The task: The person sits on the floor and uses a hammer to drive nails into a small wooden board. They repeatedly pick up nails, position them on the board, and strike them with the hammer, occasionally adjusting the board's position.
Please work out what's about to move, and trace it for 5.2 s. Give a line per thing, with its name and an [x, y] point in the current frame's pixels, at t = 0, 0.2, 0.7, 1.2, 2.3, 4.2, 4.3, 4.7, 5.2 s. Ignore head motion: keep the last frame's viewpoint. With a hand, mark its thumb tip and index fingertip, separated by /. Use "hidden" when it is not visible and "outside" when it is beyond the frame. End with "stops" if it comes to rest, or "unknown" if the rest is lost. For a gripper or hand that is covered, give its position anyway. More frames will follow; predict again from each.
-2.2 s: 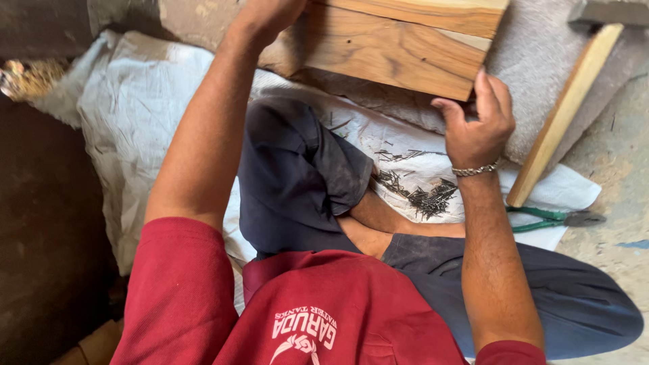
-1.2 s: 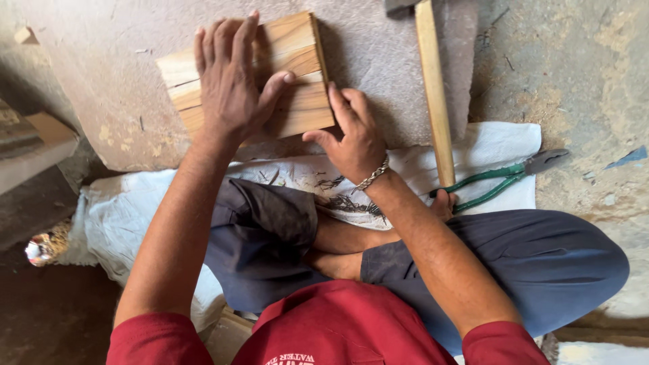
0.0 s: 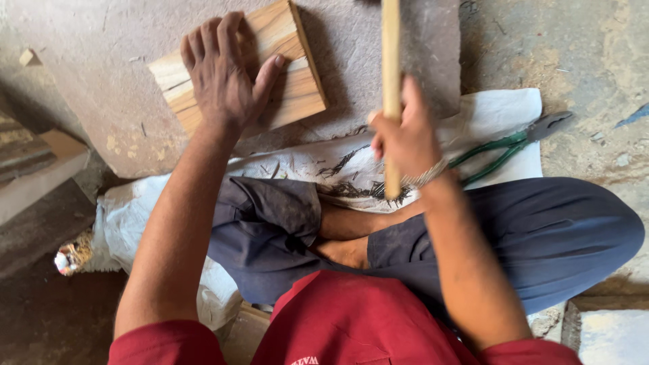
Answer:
hammer with wooden handle: [390, 81] [367, 102] [360, 105] [356, 86] [350, 81] hidden [355, 120] stops
right hand: [373, 113]/[388, 77] [357, 144]/[372, 97] [349, 145]/[362, 97] [345, 125]/[360, 80] [338, 122]/[348, 77] [319, 129]/[324, 122] [339, 146]/[338, 130] [396, 161]/[405, 140] [387, 158]/[399, 135]

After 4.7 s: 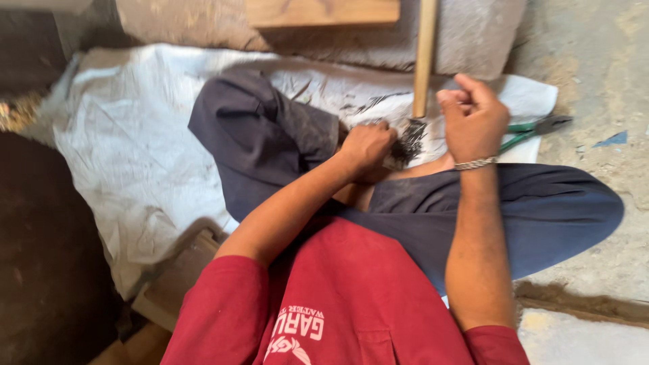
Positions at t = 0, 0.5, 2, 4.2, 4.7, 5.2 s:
wooden board block: [322, 5] [322, 5] [322, 5] outside outside outside
left hand: [384, 151]/[385, 139] [386, 140]/[378, 136] outside unknown
right hand: [442, 92]/[456, 73] [444, 78]/[459, 61] [430, 64]/[441, 46] [402, 24]/outside [405, 19]/outside outside

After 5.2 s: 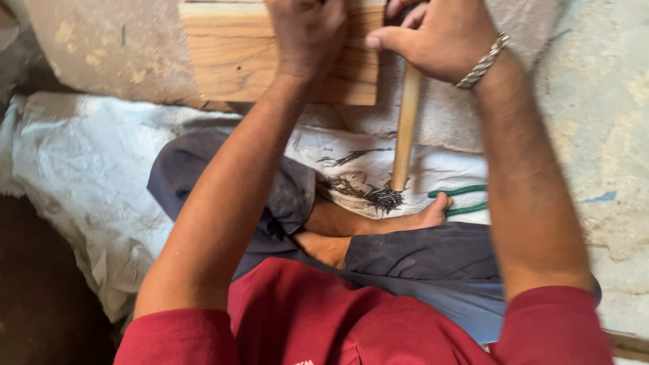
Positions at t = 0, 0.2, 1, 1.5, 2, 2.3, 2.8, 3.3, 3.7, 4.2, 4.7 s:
hammer with wooden handle: [410, 96] [410, 96] [410, 96] [413, 98] [373, 66] [383, 42] [378, 54] [362, 56] [403, 43] [458, 83] [447, 56]
left hand: outside/[324, 11] outside/[318, 16] outside/[314, 2] outside outside outside outside outside outside outside [354, 214]/[357, 194]
right hand: [377, 38]/[396, 23] outside [434, 31]/[463, 12] [408, 155]/[404, 118] [395, 139]/[419, 94] [392, 140]/[413, 103] [390, 138]/[405, 104] [389, 144]/[409, 109] [397, 140]/[424, 117] [423, 148]/[456, 113] [424, 129]/[455, 99]

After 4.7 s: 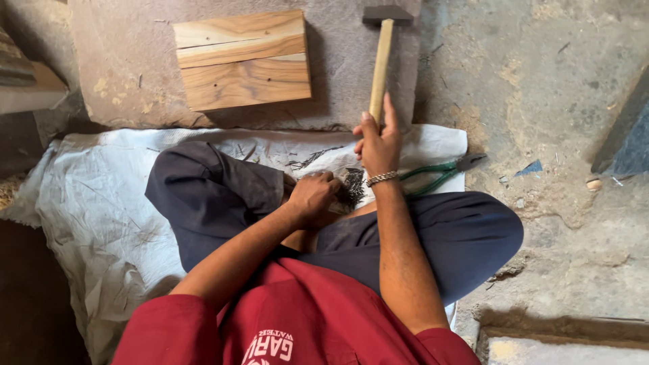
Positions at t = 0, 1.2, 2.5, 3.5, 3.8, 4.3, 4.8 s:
hammer with wooden handle: [380, 76] [386, 73] [386, 73] [348, 55] [373, 19] outside outside
left hand: [334, 206]/[334, 189] [322, 150]/[325, 150] [300, 3]/outside [303, 33]/outside [304, 34]/outside [297, 34]/outside [280, 31]/outside
right hand: [366, 115]/[386, 95] [325, 152]/[325, 154] [332, 48]/[346, 28] [310, 99]/[314, 53] [320, 89]/[323, 50] [319, 80]/[324, 40] [345, 65]/[371, 16]

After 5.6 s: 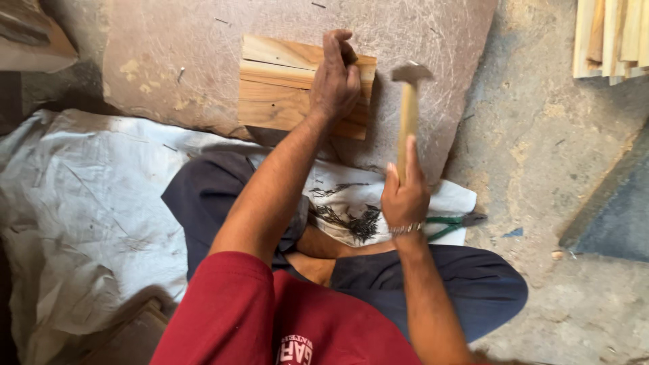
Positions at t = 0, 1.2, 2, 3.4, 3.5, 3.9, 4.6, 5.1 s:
hammer with wooden handle: [408, 122] [413, 149] [410, 152] [427, 125] [429, 124] [420, 127] [420, 80] [469, 86]
left hand: [349, 60]/[346, 28] [361, 233]/[358, 226] [354, 204]/[351, 204] [373, 61]/[373, 59] [372, 61]/[372, 60] [370, 70]/[371, 67] [362, 76]/[352, 32] [355, 78]/[345, 28]
right hand: [390, 161]/[414, 136] [403, 162]/[422, 142] [398, 164]/[420, 145] [413, 141]/[433, 124] [418, 139]/[432, 122] [408, 147]/[430, 123] [398, 141]/[423, 110] [420, 151]/[461, 124]

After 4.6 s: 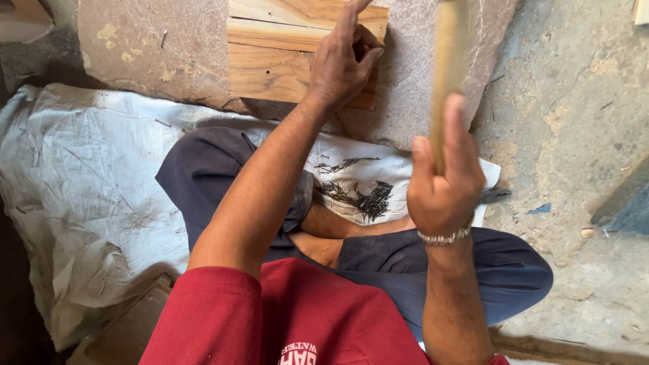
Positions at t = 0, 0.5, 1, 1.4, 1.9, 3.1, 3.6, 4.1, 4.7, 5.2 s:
hammer with wooden handle: [450, 66] [513, 75] [604, 151] [452, 84] [440, 147] [439, 143] [440, 141] [448, 130] [462, 124] [458, 127]
left hand: [379, 50]/outside [370, 53]/outside [358, 51]/outside [361, 48]/outside [361, 43]/outside [371, 193]/[367, 190] [376, 186]/[379, 179] [397, 47]/[394, 46] [401, 49]/[403, 43] [395, 54]/[393, 54]
right hand: [417, 141]/[451, 108] [443, 154]/[498, 126] [473, 170]/[540, 152] [411, 149]/[445, 122] [413, 174]/[454, 142] [422, 156]/[452, 134] [419, 156]/[451, 134] [429, 147]/[459, 124] [445, 144]/[467, 120] [442, 148]/[462, 122]

